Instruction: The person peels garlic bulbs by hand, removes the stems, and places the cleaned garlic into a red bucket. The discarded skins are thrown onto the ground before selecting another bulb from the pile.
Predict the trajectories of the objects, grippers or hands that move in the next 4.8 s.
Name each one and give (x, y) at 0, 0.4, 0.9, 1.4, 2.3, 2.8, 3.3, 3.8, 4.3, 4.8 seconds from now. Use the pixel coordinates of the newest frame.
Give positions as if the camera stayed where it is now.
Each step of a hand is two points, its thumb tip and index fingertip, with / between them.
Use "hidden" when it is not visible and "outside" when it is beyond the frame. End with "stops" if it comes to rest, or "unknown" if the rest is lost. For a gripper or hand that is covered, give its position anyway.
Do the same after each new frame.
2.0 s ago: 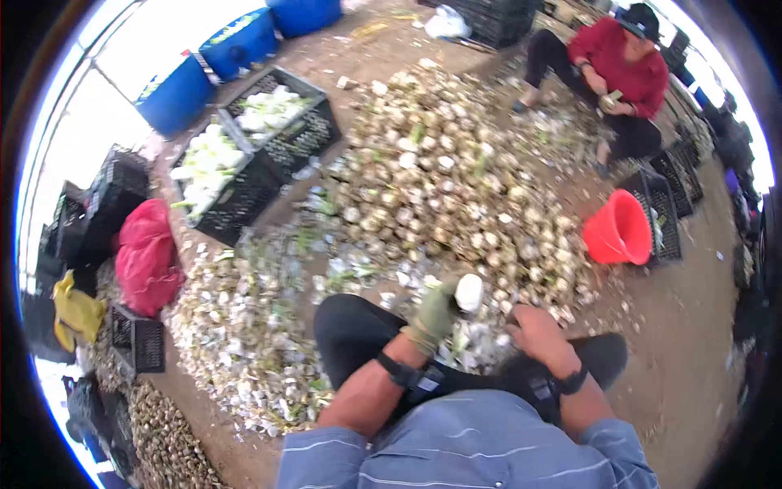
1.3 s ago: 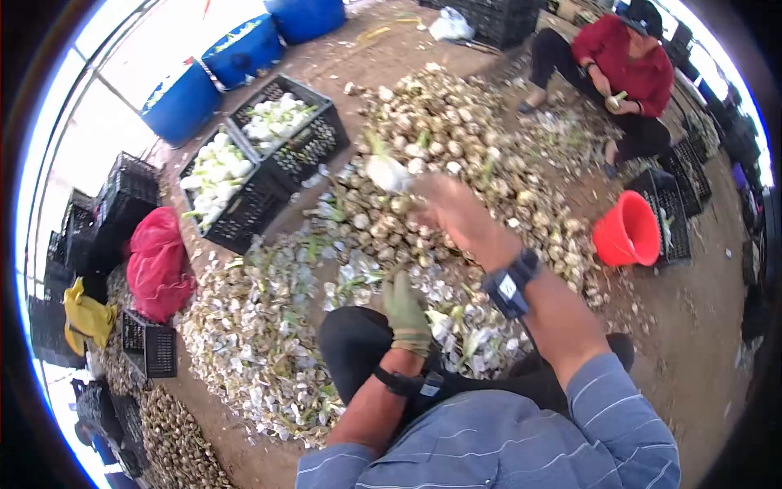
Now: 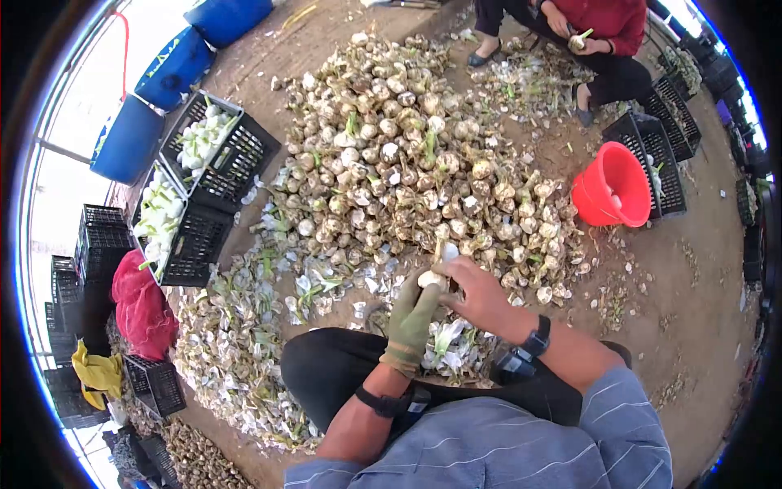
small garlic bulb with pale stem: (433, 281) (450, 321) (442, 340) (435, 337) (448, 355) (438, 352) (446, 364) (438, 360) (442, 355) (435, 341)
left hand: (434, 286)/(432, 269) (453, 333)/(442, 302) (447, 358)/(440, 321) (435, 348)/(440, 318) (440, 372)/(460, 339) (429, 359)/(448, 332) (439, 377)/(461, 349) (450, 373)/(454, 346) (443, 375)/(454, 350) (439, 360)/(436, 324)
right hand: (442, 296)/(439, 266) (466, 320)/(463, 307) (465, 345)/(453, 328) (448, 348)/(448, 332) (472, 353)/(471, 347) (487, 356)/(480, 330) (486, 337)/(482, 328) (462, 367)/(456, 355) (465, 331)/(469, 323) (445, 351)/(450, 331)

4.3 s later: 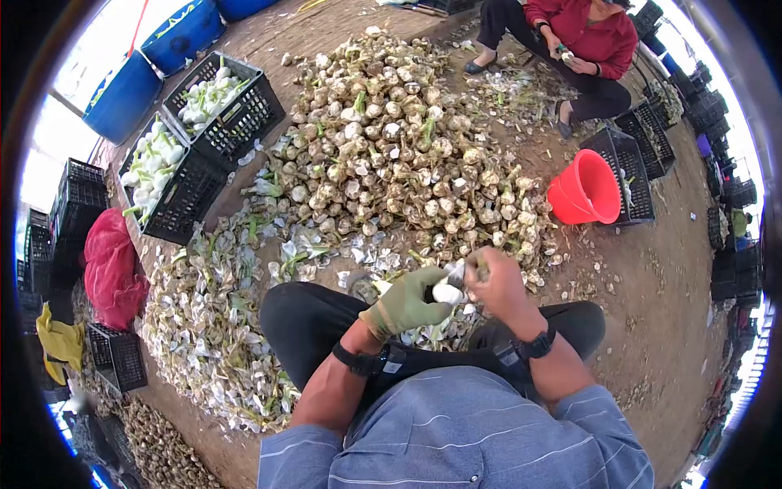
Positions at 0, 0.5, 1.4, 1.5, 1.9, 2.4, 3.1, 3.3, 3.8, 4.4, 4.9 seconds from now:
small garlic bulb with pale stem: (447, 291) (442, 276) (408, 258) (382, 233) hidden hidden hidden hidden hidden hidden hidden
small garlic bulb with thin stem: hidden hidden hidden hidden hidden hidden (467, 251) (463, 259) (469, 269) (468, 269) (465, 279)
left hand: (451, 307)/(459, 286) (445, 295)/(445, 257) (354, 239)/(353, 228) (318, 240)/(322, 227) (305, 238)/(311, 223) (372, 221)/(378, 212) (475, 257)/(466, 238) (474, 270)/(467, 238) (472, 284)/(475, 248) (472, 281)/(472, 255) (465, 274)/(474, 265)
right hand: (469, 268)/(472, 262) (451, 286)/(455, 268) (410, 246)/(406, 244) (382, 223)/(377, 222) (392, 150)/(393, 166) (483, 292)/(480, 287) (485, 255)/(479, 233) (493, 257)/(501, 249) (481, 272)/(480, 264) (487, 273)/(485, 266) (502, 264)/(505, 253)

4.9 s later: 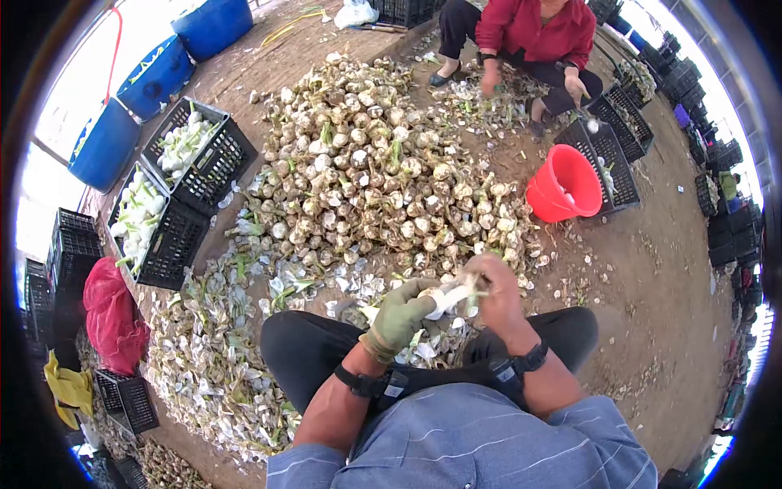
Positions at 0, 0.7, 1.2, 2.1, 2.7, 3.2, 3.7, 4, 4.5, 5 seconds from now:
small garlic bulb with thin stem: (434, 302) (440, 304) (436, 308) (437, 319) (428, 296) hidden hidden hidden hidden hidden
garlic bulb with bright green stem: hidden hidden hidden hidden hidden hidden hidden (433, 240) (430, 269) (442, 295)
left hand: (432, 299)/(443, 287) (439, 306)/(444, 292) (434, 298)/(444, 298) (447, 332)/(451, 309) (387, 278)/(400, 281) (361, 281)/(361, 268) (401, 268)/(399, 258) (415, 264)/(410, 256) (435, 264)/(429, 250) (451, 308)/(441, 280)
right hand: (470, 282)/(471, 272) (461, 305)/(458, 306) (453, 312)/(452, 300) (484, 277)/(482, 273) (433, 297)/(431, 281) (285, 145)/(284, 149) (471, 268)/(477, 273) (438, 238)/(443, 227) (450, 253)/(449, 248) (452, 293)/(447, 292)

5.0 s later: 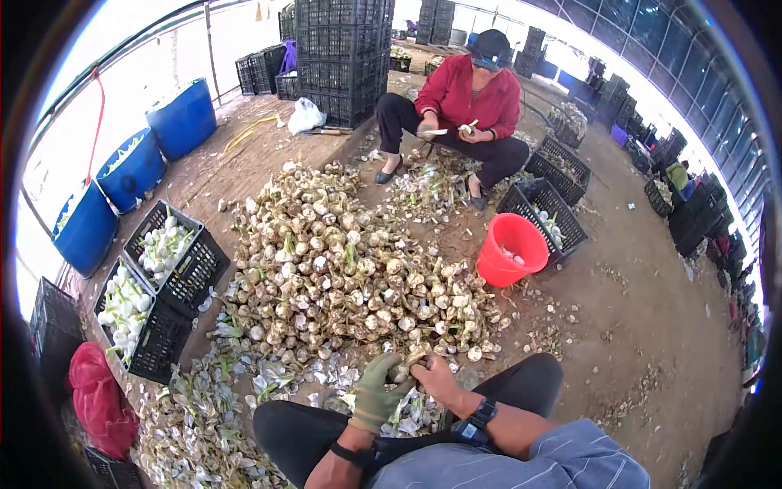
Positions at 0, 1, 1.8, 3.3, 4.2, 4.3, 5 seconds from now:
garlic bulb with bright green stem: (402, 370) (391, 379) (388, 378) (391, 383) (389, 392) (388, 389) (377, 368)
left hand: (411, 379)/(397, 358) (387, 372)/(402, 367) (382, 374)/(400, 369) (380, 381)/(392, 363) (378, 378)/(387, 373) (377, 375)/(387, 372) (359, 356)/(373, 358)
right hand: (412, 367)/(408, 367) (408, 388)/(407, 378) (434, 376)/(427, 363) (432, 364)/(426, 369) (398, 397)/(398, 381) (398, 393)/(400, 381) (421, 395)/(415, 387)

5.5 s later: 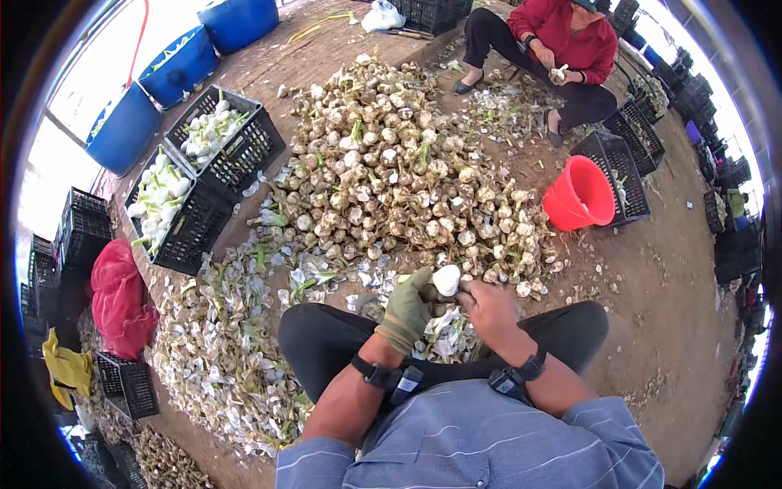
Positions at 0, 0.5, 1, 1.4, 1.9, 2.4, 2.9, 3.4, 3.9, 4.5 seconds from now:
garlic bulb with bright green stem: (446, 280) (451, 280) (263, 125) hidden hidden hidden hidden hidden hidden hidden
large garlic bulb with short stem: hidden hidden hidden hidden (476, 204) (461, 215) (464, 268) (463, 282) (457, 286) (458, 289)
left hand: (428, 267)/(444, 275) (432, 269)/(439, 287) (378, 260)/(394, 258) (404, 267)/(429, 264) (424, 252)/(427, 248) (443, 248)/(442, 246) (476, 287)/(462, 250) (466, 297)/(460, 256) (463, 295)/(463, 271) (450, 293)/(468, 272)
right hand: (458, 300)/(465, 290) (446, 289)/(449, 266) (322, 156)/(326, 158) (411, 268)/(412, 250) (472, 205)/(481, 200) (462, 225)/(469, 204) (478, 264)/(478, 252) (478, 279)/(478, 272) (475, 287)/(478, 280) (521, 252)/(517, 247)

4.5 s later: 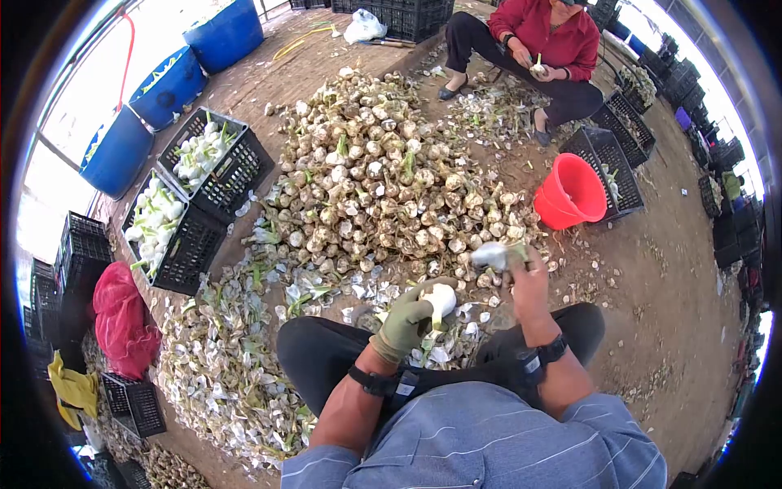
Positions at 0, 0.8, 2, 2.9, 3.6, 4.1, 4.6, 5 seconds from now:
garlic bulb with long dry stem: hidden hidden hidden hidden hidden (460, 238) (480, 270) (512, 319)
left hand: (432, 304)/(451, 281) (436, 293)/(446, 291) (432, 293)/(435, 285) (276, 296)/(282, 291) (369, 256)/(375, 258) (411, 249)/(416, 249) (485, 275)/(474, 258) (526, 321)/(515, 297)
right hand: (505, 259)/(501, 254) (464, 300)/(466, 295) (444, 324)/(452, 280) (228, 237)/(247, 220) (511, 262)/(509, 258) (464, 234)/(467, 230) (505, 229)/(500, 238) (571, 229)/(566, 230)

